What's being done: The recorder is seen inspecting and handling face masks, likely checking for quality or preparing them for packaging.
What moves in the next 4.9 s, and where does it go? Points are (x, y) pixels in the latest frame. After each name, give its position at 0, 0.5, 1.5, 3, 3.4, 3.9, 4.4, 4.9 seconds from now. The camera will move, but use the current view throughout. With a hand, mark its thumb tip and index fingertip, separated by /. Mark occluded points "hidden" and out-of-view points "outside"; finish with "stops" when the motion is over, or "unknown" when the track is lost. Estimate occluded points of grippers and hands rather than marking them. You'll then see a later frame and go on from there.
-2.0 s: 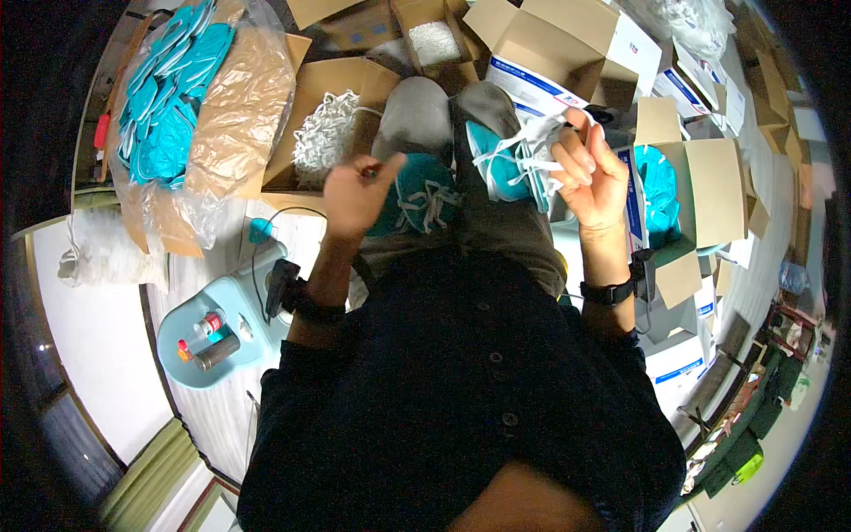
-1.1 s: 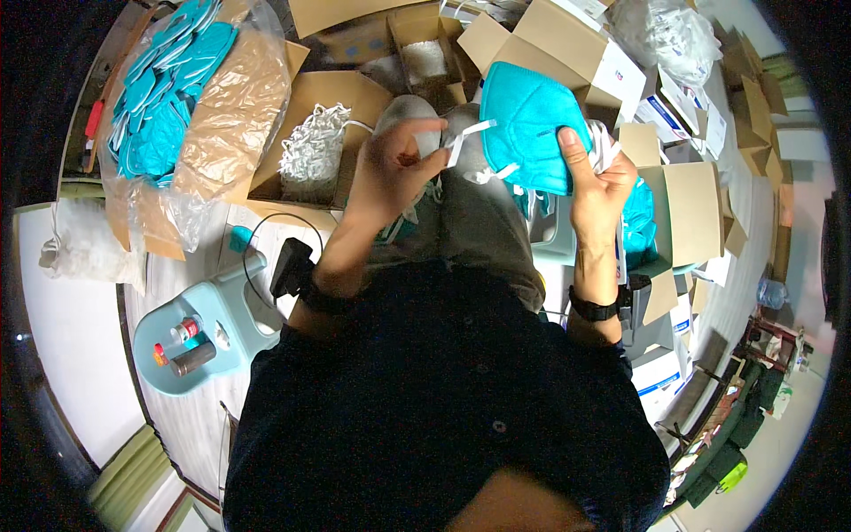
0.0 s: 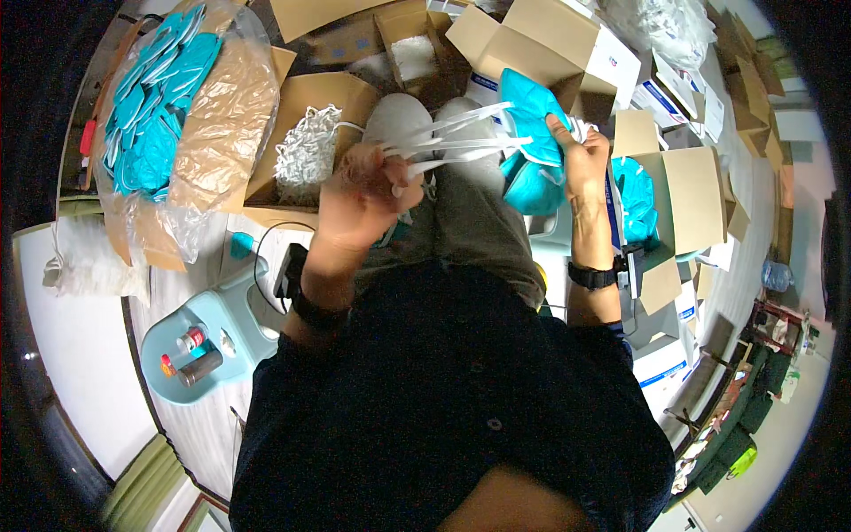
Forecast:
bunch of teal face masks: (535, 189) (542, 187) (486, 157) (516, 180) (524, 189) (517, 183) (516, 178) (509, 183)
teal face mask: (535, 117) (499, 147) (483, 157) hidden hidden hidden hidden hidden
teal face mask: (388, 233) (388, 233) (388, 233) (388, 233) (375, 219) (469, 91) (494, 89) (495, 89)
left hand: (358, 153)/(378, 161) (457, 154)/(476, 168) (477, 174)/(476, 199) (406, 100)/(398, 89) (372, 191)/(372, 182) (436, 101)/(405, 72) (436, 119)/(431, 108) (500, 158)/(502, 152)
right hand: (551, 120)/(555, 133) (568, 119)/(561, 111) (509, 118)/(521, 126) (584, 157)/(561, 152) (558, 156)/(549, 151) (517, 127)/(527, 132) (555, 115)/(560, 132) (547, 109)/(552, 129)

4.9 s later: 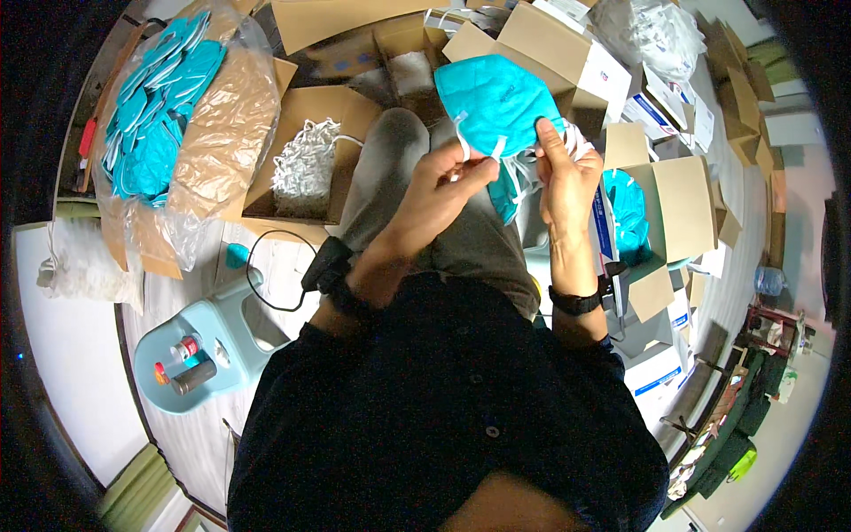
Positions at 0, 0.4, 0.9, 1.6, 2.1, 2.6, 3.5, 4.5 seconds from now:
bunch of teal face masks: (505, 194) (520, 190) (490, 195) (549, 178) (504, 194) (499, 170) (427, 216) (447, 235)
teal face mask: (496, 104) (479, 127) (504, 126) (524, 219) (504, 205) (470, 195) (421, 182) (427, 132)
bunch of white elastic straps: hidden hidden hidden hidden hidden hidden (392, 246) (432, 247)
left hand: (498, 170)/(500, 164) (426, 142)/(436, 177) (462, 164)/(460, 191) (452, 236)/(446, 265) (449, 181)/(464, 183) (432, 77)/(435, 77) (402, 163)/(404, 142) (435, 165)/(429, 156)
right hand: (542, 123)/(547, 142) (554, 134)/(550, 140) (467, 166)/(459, 169) (555, 118)/(561, 126) (553, 123)/(550, 131) (530, 120)/(527, 129) (421, 307)/(404, 281) (455, 167)/(455, 174)

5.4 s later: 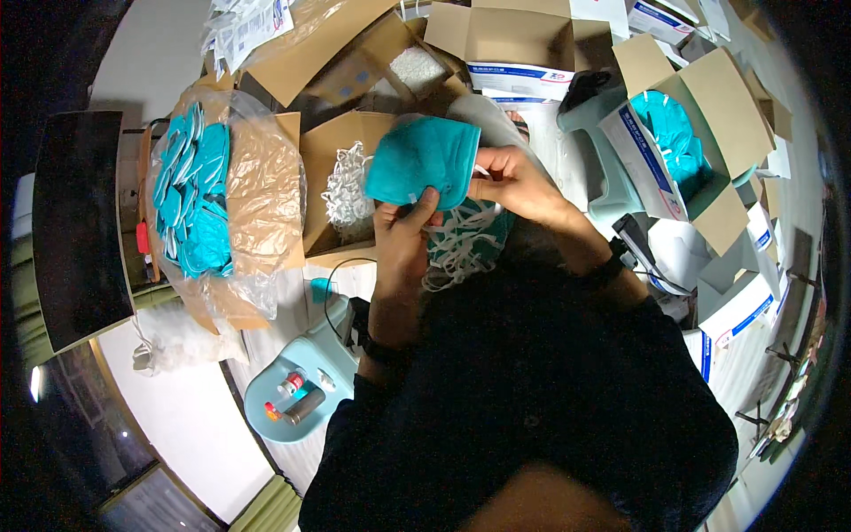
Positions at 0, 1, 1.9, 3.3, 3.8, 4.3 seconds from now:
bunch of teal face masks: (479, 233) (479, 233) (479, 233) (412, 189) (419, 184) (419, 170)
teal face mask: (423, 162) (461, 146) (510, 131) (446, 265) (437, 266) (461, 261)
left hand: (433, 193)/(424, 177) (449, 174)/(449, 196) (466, 209)/(453, 192) (432, 189)/(428, 179) (438, 191)/(433, 181) (449, 180)/(445, 173)
right hand: (460, 190)/(450, 188) (456, 172)/(455, 182) (500, 168)/(494, 188) (503, 121)/(499, 128) (468, 158)/(467, 162) (462, 172)/(451, 154)

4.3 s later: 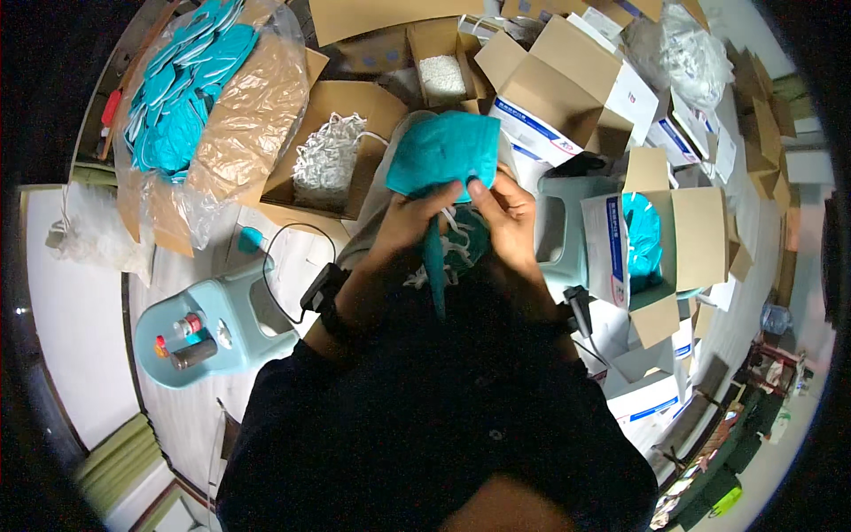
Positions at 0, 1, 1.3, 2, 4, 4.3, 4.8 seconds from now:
bunch of teal face masks: (441, 166) (414, 212) (324, 162) (345, 237) (371, 248) (404, 275) (404, 262)
left hand: (458, 188)/(454, 181) (419, 157)/(407, 157) (309, 115)/(313, 126) (367, 173)/(364, 178) (463, 226)/(447, 213) (436, 239)/(429, 231) (425, 221)/(424, 213)
right hand: (473, 187)/(470, 167) (452, 208)/(457, 215) (483, 215)/(480, 227) (483, 240)/(479, 229) (483, 194)/(479, 193) (521, 185)/(514, 185) (476, 222)/(473, 222)

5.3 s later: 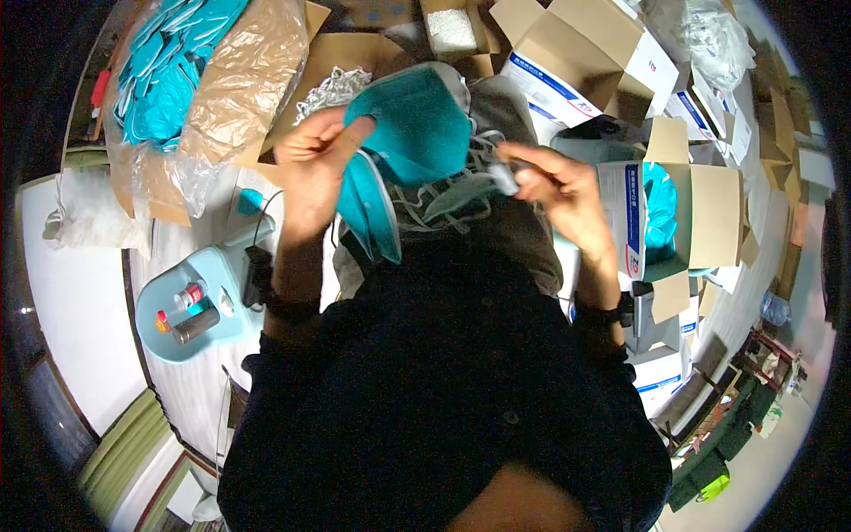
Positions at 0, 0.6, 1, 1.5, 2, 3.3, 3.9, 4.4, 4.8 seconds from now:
bunch of teal face masks: (386, 173) (404, 159) (371, 134) (300, 118) (337, 210) (421, 257) (413, 252) (398, 260) (402, 240)
left hand: (363, 130)/(363, 117) (375, 118)/(378, 118) (346, 98)/(349, 92) (266, 110)/(268, 112) (311, 114)/(333, 154) (468, 194)/(456, 185) (419, 222)/(432, 214) (426, 229)/(437, 218) (399, 216)/(412, 189)
right hand: (524, 176)/(515, 146) (450, 183)/(445, 175) (444, 157)/(444, 120) (468, 158)/(464, 162) (491, 160)/(483, 140) (470, 176)/(473, 169) (520, 166)/(506, 155) (476, 223)/(473, 223) (512, 216)/(514, 217)

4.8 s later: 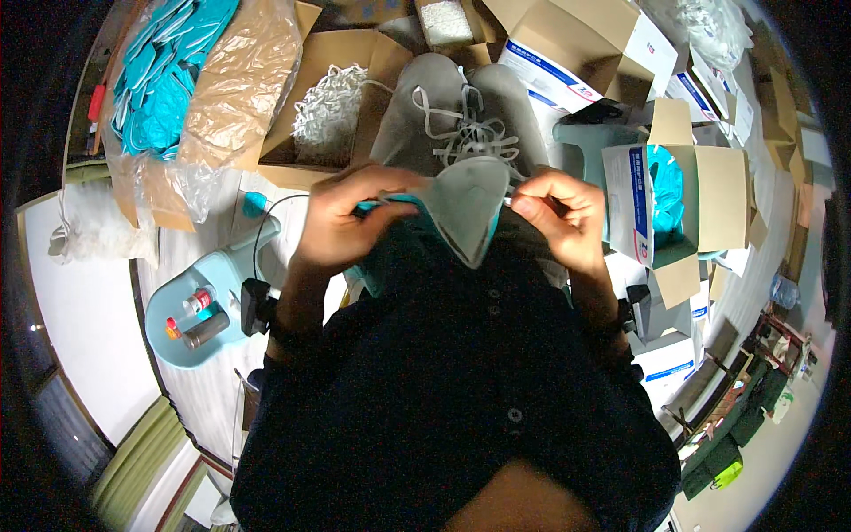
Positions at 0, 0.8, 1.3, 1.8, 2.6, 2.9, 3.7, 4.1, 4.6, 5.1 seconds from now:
bunch of teal face masks: (406, 233) (410, 206) (367, 217) (398, 206) (352, 147) (397, 156) (318, 97) (144, 75) (152, 99) (152, 99)
bunch of white elastic straps: (471, 133) (471, 133) (471, 133) (471, 133) (471, 133) (471, 133) (471, 133) (471, 133) (445, 187) outside
left hand: (402, 208)/(414, 180) (377, 190)/(385, 180) (311, 176)/(317, 170) (345, 128)/(354, 124) (321, 124)/(320, 139) (354, 122)/(374, 113) (350, 132)/(350, 120) (135, 91)/(146, 98) (353, 128)/(348, 115) (342, 170)/(349, 165)
right hand: (517, 204)/(519, 205) (522, 197)/(514, 181) (487, 190)/(490, 190) (409, 169)/(402, 155) (472, 178)/(463, 155) (433, 140)/(429, 116) (448, 136)/(448, 115) (467, 84)/(477, 47) (464, 225)/(451, 193) (405, 27)/outside

